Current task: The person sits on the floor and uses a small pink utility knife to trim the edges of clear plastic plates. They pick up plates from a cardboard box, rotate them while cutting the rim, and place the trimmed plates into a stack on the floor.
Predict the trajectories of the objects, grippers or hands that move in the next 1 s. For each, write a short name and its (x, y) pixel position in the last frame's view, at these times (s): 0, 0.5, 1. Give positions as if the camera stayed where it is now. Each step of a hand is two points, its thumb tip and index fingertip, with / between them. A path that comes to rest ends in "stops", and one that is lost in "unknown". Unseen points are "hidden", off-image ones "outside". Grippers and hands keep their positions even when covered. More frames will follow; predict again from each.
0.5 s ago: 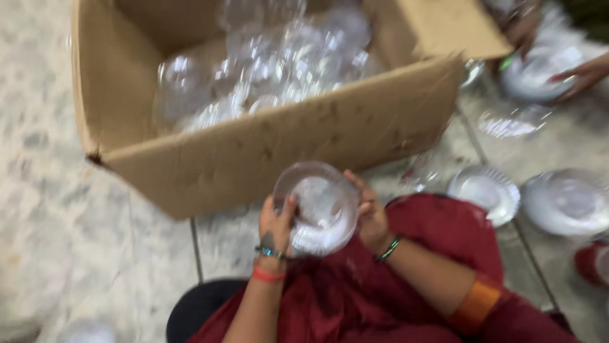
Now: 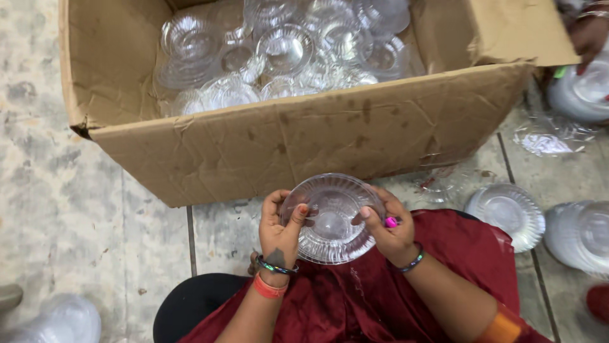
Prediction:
clear plastic plate: (333, 218) (335, 239) (336, 240)
left hand: (303, 206)/(292, 192) (313, 216)/(305, 206) (316, 216)/(309, 203)
right hand: (366, 212)/(363, 191) (371, 225)/(359, 209) (367, 220)/(362, 193)

